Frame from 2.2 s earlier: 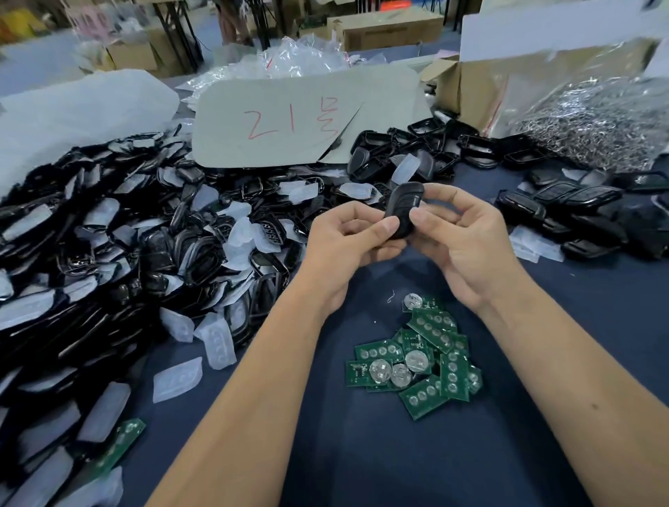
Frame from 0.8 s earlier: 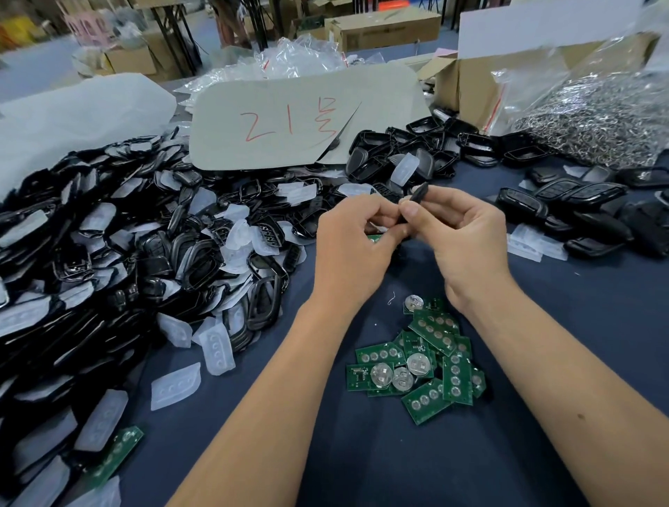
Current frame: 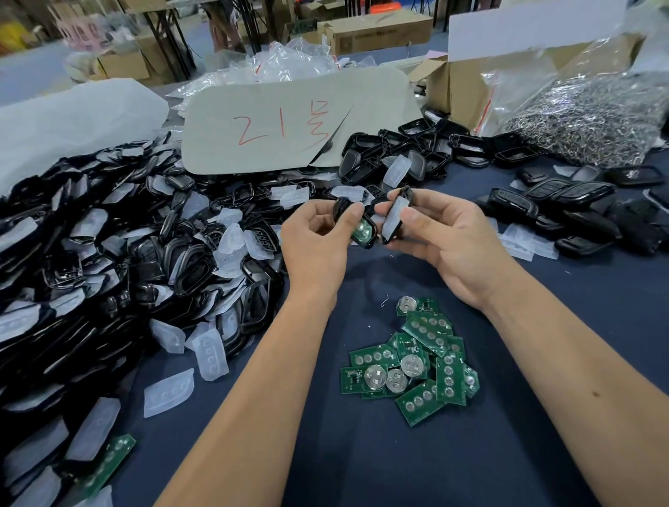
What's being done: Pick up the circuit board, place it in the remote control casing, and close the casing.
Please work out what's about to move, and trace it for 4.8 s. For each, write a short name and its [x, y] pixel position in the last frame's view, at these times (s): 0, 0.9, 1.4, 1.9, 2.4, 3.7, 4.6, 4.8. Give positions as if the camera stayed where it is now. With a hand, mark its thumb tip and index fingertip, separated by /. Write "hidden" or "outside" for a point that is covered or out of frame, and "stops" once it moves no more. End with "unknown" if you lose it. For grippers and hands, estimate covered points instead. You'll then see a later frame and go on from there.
black remote front cover with button pad: [396, 215] [390, 222] [395, 214] [392, 223] [399, 221] [399, 214] [391, 232] [395, 232]
black remote back casing with fitted circuit board: [356, 224] [358, 229] [384, 223] [383, 222] [362, 218] [389, 226] [389, 236] [394, 237]
left hand: [358, 205]/[347, 220] [350, 203]/[348, 216] [380, 222]/[378, 220] [389, 237]/[377, 226] [362, 221]/[359, 225] [383, 224]/[388, 212] [389, 246]/[400, 229] [391, 245]/[399, 239]
right hand: [403, 211]/[391, 198] [397, 217]/[381, 208] [394, 222]/[392, 207] [389, 227]/[384, 215] [410, 216]/[394, 210] [397, 221]/[396, 211] [400, 220]/[389, 212] [402, 220]/[395, 217]

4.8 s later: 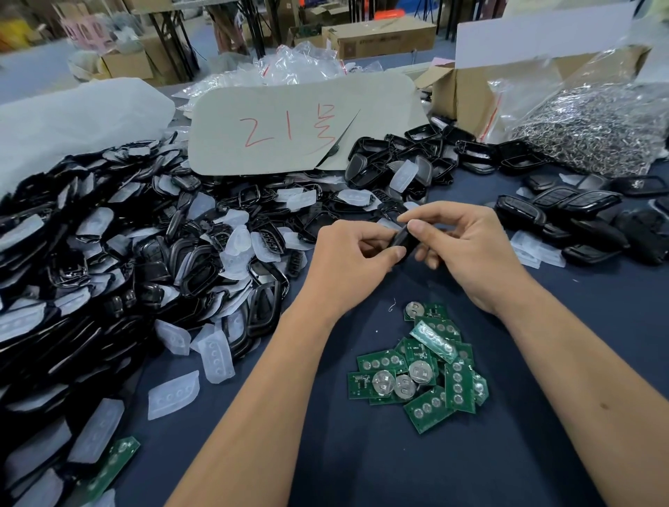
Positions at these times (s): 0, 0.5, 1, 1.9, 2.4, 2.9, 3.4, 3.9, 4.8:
black remote front cover with button pad: [403, 237] [403, 231] [397, 242] [390, 227] [404, 221] [471, 196] hidden hidden hidden
black remote back casing with fitted circuit board: [401, 241] [403, 236] [397, 246] [390, 234] [404, 228] [471, 203] hidden hidden hidden
left hand: [398, 250]/[407, 244] [385, 247]/[388, 237] [390, 255]/[394, 226] [410, 248]/[403, 218] [385, 224]/[381, 210] [451, 200]/[439, 190] [531, 176]/[534, 192] [469, 155]/[471, 172] [304, 225]/[295, 216]
right hand: [411, 225]/[403, 222] [417, 228]/[405, 216] [394, 257]/[400, 240] [414, 217]/[411, 237] [421, 206]/[418, 226] [472, 210]/[484, 175] [556, 180]/[560, 160] [482, 158]/[466, 151] [369, 253]/[378, 252]

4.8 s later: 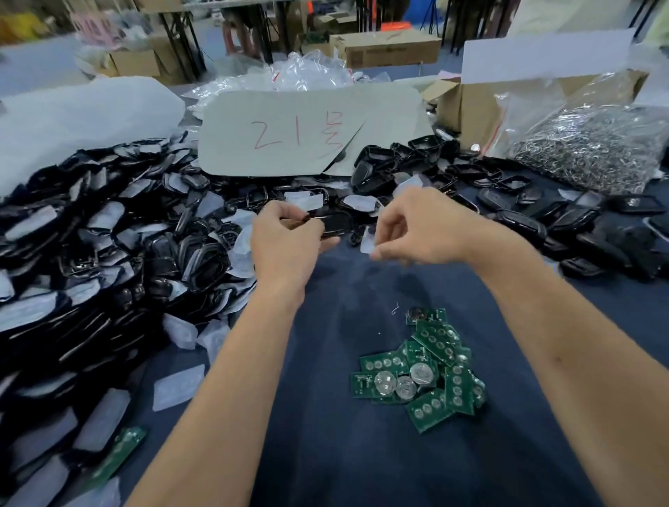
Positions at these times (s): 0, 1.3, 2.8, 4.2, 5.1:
black remote back casing: [330, 224] [375, 231] [372, 237] [133, 207] [124, 209]
green circuit board with coin battery: [424, 317] [394, 223] [377, 238] [136, 205] [131, 204]
left hand: [311, 228]/[303, 219] [352, 233]/[364, 218] [365, 238]/[364, 229] [115, 211]/[106, 202] [111, 212]/[102, 206]
right hand: [373, 258]/[382, 257] [404, 215]/[404, 213] [374, 233]/[395, 237] [165, 195]/[172, 184] [185, 199]/[189, 199]

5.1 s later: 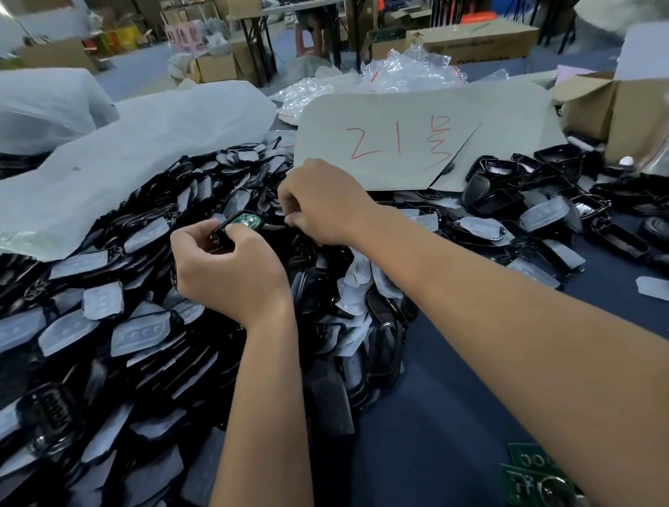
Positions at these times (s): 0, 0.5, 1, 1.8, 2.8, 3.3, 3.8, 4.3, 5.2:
black remote back casing: [238, 228] [506, 314] [544, 352] [544, 352] [527, 298] [505, 263] [507, 261] [543, 269] [558, 268]
green circuit board with coin battery: [245, 223] [507, 316] [545, 353] [545, 353] [528, 301] [505, 264] [507, 263] hidden hidden
black remote front cover with button pad: hidden [503, 199] [553, 262] [569, 263] [584, 257] [560, 270] [561, 271] [557, 277] [562, 261]
left hand: [225, 230]/[216, 222] [494, 286]/[497, 274] [540, 266]/[554, 264] [547, 269]/[547, 267] [526, 295]/[506, 280] [502, 271]/[491, 252] [504, 270]/[490, 248] [535, 277]/[541, 273] [538, 298]/[537, 293]
right hand: [287, 214]/[292, 214] [519, 203]/[524, 217] [558, 281]/[583, 290] [593, 272]/[595, 255] [610, 251]/[582, 239] [585, 267]/[551, 251] [583, 266]/[551, 253] [571, 274]/[553, 256] [551, 267]/[557, 265]

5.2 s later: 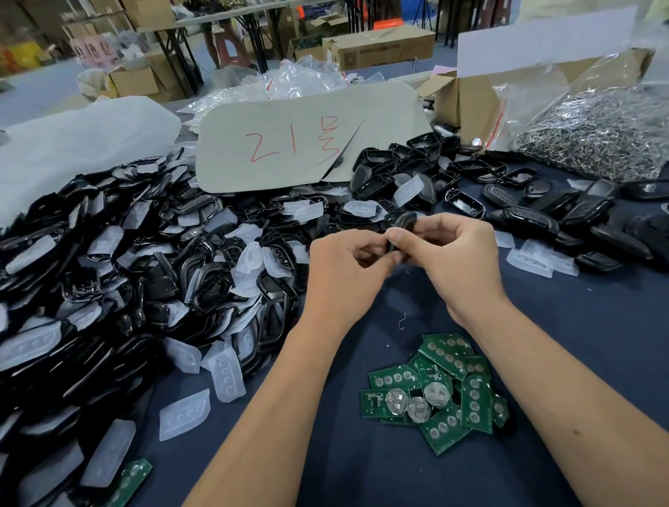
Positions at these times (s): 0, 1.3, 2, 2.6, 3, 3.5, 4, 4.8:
black remote back casing: [398, 230] [395, 244] [394, 257] [380, 238] [387, 243] [387, 243] [373, 230] [535, 203]
black remote front cover with button pad: [403, 225] [395, 238] [394, 252] [380, 230] [387, 236] [387, 235] [373, 225] [535, 198]
left hand: [395, 258]/[392, 253] [384, 255]/[375, 243] [385, 268]/[384, 237] [385, 248]/[377, 234] [393, 253]/[389, 234] [388, 250]/[388, 237] [383, 248]/[381, 228] [492, 205]/[511, 204]
right hand: [387, 229]/[406, 229] [400, 249]/[398, 228] [387, 267]/[385, 251] [417, 220]/[399, 230] [403, 219]/[409, 256] [405, 218]/[413, 257] [393, 229]/[386, 232] [523, 210]/[557, 183]

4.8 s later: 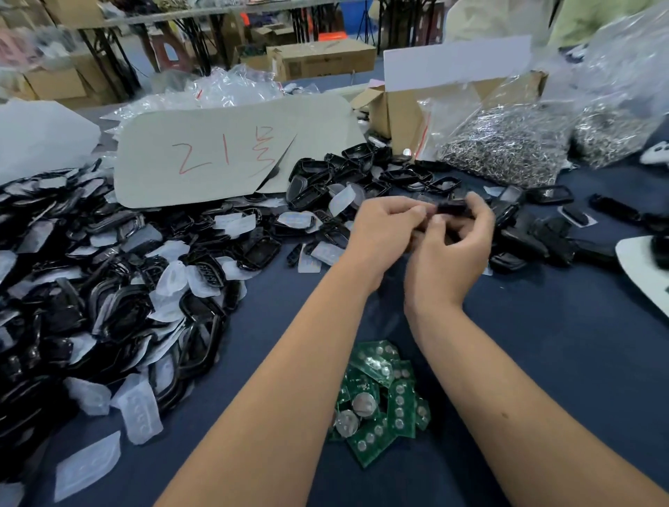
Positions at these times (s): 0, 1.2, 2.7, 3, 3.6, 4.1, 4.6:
black remote back casing: hidden [368, 197] [300, 257] [305, 261] [309, 263] [301, 258] [304, 262]
green circuit board: [371, 365] [371, 365] [314, 244] [313, 250] [312, 255] [302, 252] [305, 256]
left hand: [415, 213]/[432, 212] [282, 221]/[301, 234] [281, 260]/[292, 242] [286, 258]/[300, 246] [286, 258]/[299, 246] [297, 254]/[290, 243] [297, 259]/[293, 249]
right hand: [441, 217]/[469, 191] [374, 199]/[373, 205] [318, 250]/[304, 233] [316, 245]/[319, 243] [316, 245]/[325, 245] [309, 243]/[316, 247] [307, 249]/[322, 256]

